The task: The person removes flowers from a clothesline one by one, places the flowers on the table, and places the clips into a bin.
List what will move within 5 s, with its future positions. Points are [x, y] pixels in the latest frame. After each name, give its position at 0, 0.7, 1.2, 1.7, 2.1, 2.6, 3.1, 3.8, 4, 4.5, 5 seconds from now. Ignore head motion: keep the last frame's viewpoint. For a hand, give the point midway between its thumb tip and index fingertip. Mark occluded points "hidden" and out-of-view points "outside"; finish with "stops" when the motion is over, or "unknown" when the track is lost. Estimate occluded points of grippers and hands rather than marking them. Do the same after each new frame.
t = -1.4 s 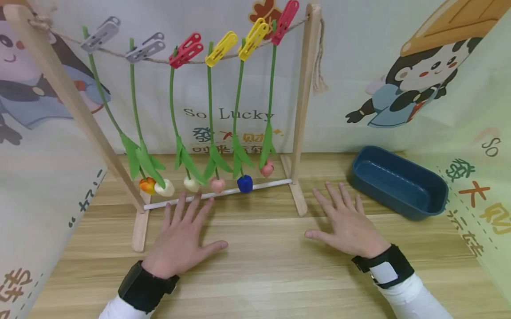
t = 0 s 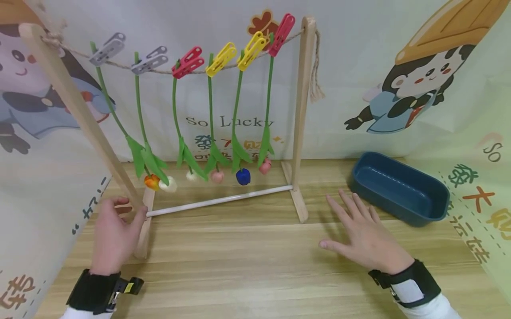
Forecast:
wooden clothesline rack: [221, 200] [222, 199] [229, 198] [241, 199] [252, 200] [263, 202] [269, 203] stops
orange tulip: [132, 144] [132, 149] [144, 143] [160, 145] [178, 141] [191, 146] [200, 144] [202, 146] [202, 146] [202, 146] [198, 120]
white tulip: [148, 148] [147, 153] [157, 146] [175, 149] [191, 144] [205, 150] [213, 149] stops
white tulip: [181, 143] [181, 147] [191, 142] [207, 144] [224, 141] [237, 148] [245, 145] stops
pink tulip: [213, 146] [214, 152] [223, 146] [239, 152] [254, 146] [269, 157] [276, 151] [276, 156] stops
gray clothespin: [107, 49] [107, 48] [123, 46] [148, 46] [170, 47] [192, 48] [204, 50] [210, 50] stops
gray clothespin: [149, 61] [149, 60] [163, 59] [186, 59] [208, 60] [230, 62] [242, 63] [237, 65] stops
red clothespin: [188, 63] [187, 62] [199, 61] [222, 62] [243, 64] [264, 66] [275, 68] [279, 69] stops
yellow clothespin: [221, 59] [220, 60] [232, 60] [255, 62] [277, 63] [298, 65] [310, 67] [316, 67] stops
left hand: [138, 202] [136, 189] [144, 185] [158, 183] [170, 183] [181, 183] [188, 184] [182, 182] [173, 173] [188, 132] [194, 104]
right hand: [313, 213] [313, 217] [314, 218] [314, 221] [313, 223] [311, 226] [310, 227] [303, 218] [300, 199] [254, 86] [212, 51]

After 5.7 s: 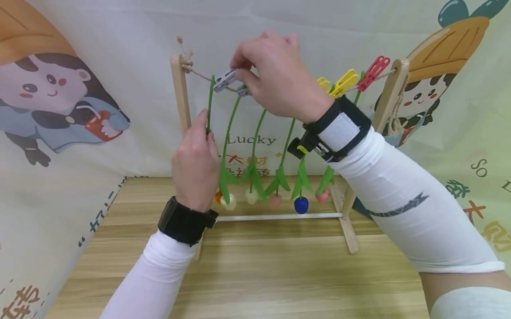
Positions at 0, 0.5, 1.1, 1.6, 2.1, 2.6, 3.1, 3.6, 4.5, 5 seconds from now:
orange tulip: [209, 133] [205, 142] [202, 164] [210, 195] [201, 250] [207, 264] [209, 267] [210, 268] [222, 264] [222, 264]
gray clothespin: [226, 80] [230, 73] [248, 86] [318, 142] [398, 165] [394, 185] [387, 200] [384, 202] stops
left hand: [207, 124] [204, 136] [201, 157] [210, 190] [232, 224] [246, 241] [251, 249] [251, 252] [245, 227] [222, 167]
right hand: [230, 80] [234, 73] [255, 91] [320, 146] [391, 168] [384, 185] [379, 198] [378, 203] [396, 158] [369, 102]

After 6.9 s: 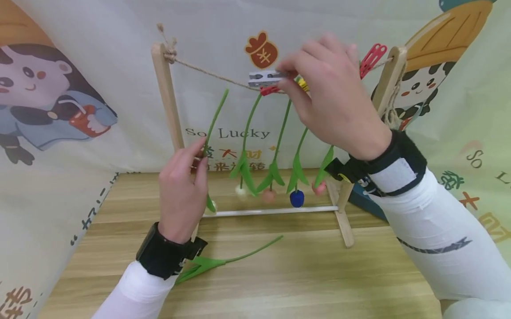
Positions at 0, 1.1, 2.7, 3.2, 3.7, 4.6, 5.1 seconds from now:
white tulip: [203, 152] [203, 204] [211, 248] [212, 247] [219, 248] stops
gray clothespin: [265, 79] [369, 152] [383, 197] stops
left hand: [205, 150] [202, 201] [228, 250] [227, 246] [222, 233] [214, 162] [230, 135]
right hand: [271, 84] [366, 155] [381, 200] unknown

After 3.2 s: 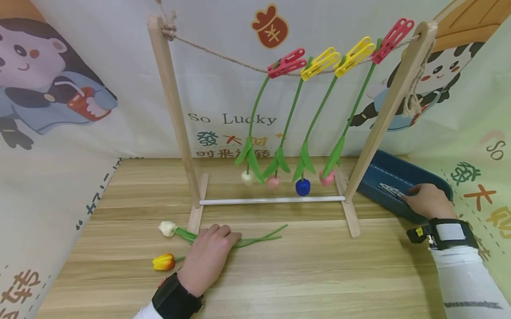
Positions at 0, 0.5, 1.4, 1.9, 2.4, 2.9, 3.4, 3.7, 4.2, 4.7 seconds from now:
white tulip: [250, 141] [250, 141] [250, 141] [250, 141] [249, 140] [244, 138] [228, 144] [223, 155] [214, 174] [206, 198]
red clothespin: [287, 63] [287, 63] [287, 63] [287, 63] [285, 66] [290, 60] [316, 57] [340, 75] [391, 106] [423, 134]
left hand: [230, 235] [225, 223] [217, 151] [234, 122] [247, 122] [242, 125] [230, 136] [224, 149] [216, 167] [211, 191]

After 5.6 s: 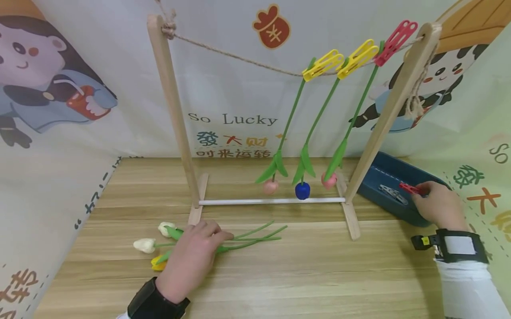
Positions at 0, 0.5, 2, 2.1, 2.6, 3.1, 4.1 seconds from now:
white tulip: [204, 242] [204, 246] [219, 254] stops
pink tulip: [279, 153] [279, 153] [279, 153] [279, 153] [279, 153] [279, 153] [278, 138]
red clothespin: [410, 189] [404, 195] [406, 201] stops
left hand: [222, 235] [223, 243] [229, 206] [230, 198] [243, 159] [267, 132] [281, 124]
right hand: [399, 190] [396, 197] [411, 151] [415, 141] [412, 80] [333, 61] [320, 67]

